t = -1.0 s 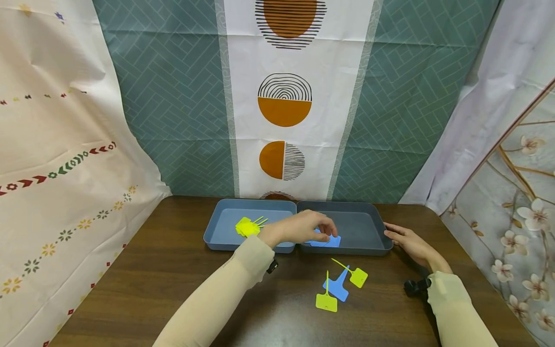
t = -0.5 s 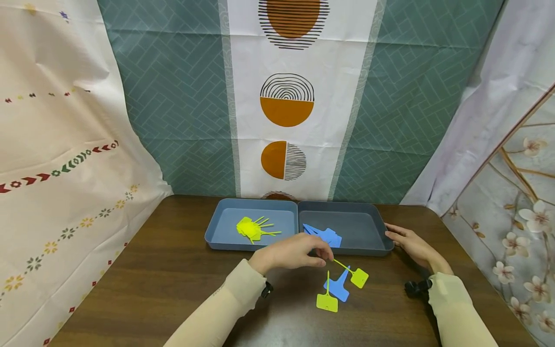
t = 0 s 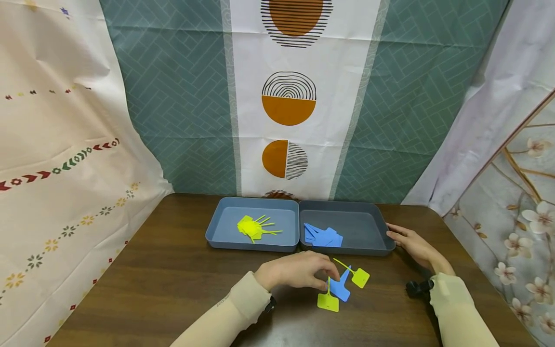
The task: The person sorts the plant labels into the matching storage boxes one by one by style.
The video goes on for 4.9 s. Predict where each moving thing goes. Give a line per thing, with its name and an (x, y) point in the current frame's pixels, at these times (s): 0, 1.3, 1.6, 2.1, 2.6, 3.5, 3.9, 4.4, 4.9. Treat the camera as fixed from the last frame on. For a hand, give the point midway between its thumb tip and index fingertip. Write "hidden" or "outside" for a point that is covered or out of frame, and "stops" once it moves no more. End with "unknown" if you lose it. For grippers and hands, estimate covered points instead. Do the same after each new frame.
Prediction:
yellow plant label: (328, 301) (329, 301) (331, 292) (327, 279) (316, 255) (280, 222) (274, 219) (266, 217) (264, 218)
left hand: (331, 288) (329, 309) (332, 299) (329, 285) (318, 261) (282, 224) (275, 220) (266, 220) (264, 221)

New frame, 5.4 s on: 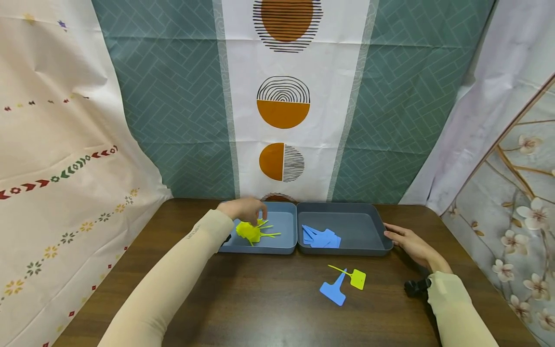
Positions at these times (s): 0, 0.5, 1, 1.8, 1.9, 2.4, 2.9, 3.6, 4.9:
left hand: (258, 223) (259, 224) (276, 225) (295, 233) (299, 236) (321, 247) (343, 262) (342, 275) (338, 273)

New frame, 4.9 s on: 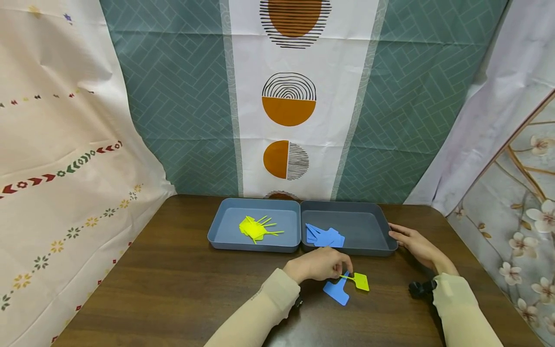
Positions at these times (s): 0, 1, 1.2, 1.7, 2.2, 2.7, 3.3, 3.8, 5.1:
yellow plant label: (359, 280) (358, 269) (354, 259) (328, 232) (299, 219) (274, 212) (267, 219) (264, 226) hidden
left hand: (342, 273) (340, 265) (336, 256) (312, 234) (282, 219) (260, 211) (252, 214) (251, 216) (293, 231)

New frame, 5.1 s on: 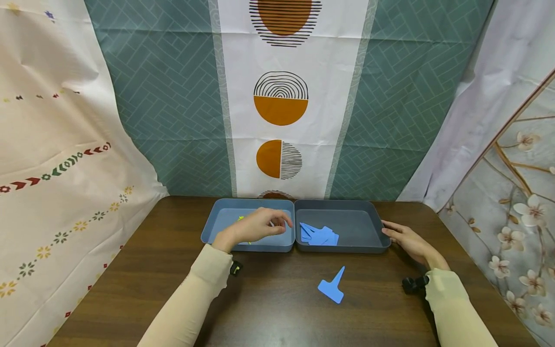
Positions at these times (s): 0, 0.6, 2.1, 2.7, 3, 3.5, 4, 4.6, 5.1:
blue plant label: (332, 288) (332, 288) (335, 290) (335, 290) (334, 287) (333, 286) (331, 271) (323, 235) (324, 226)
left hand: (286, 230) (310, 252) (332, 293) (331, 292) (331, 290) (330, 286) (329, 272) (321, 237) (320, 223)

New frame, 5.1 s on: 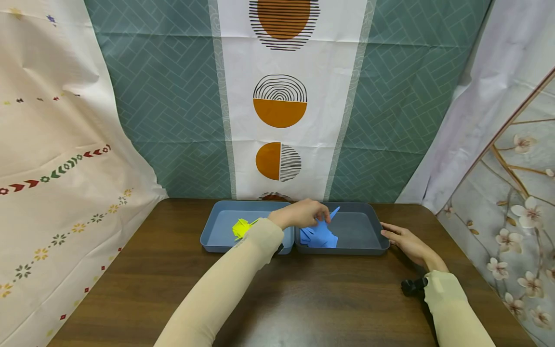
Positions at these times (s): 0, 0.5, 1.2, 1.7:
blue plant label: (323, 227) (323, 231) (323, 237) (324, 241)

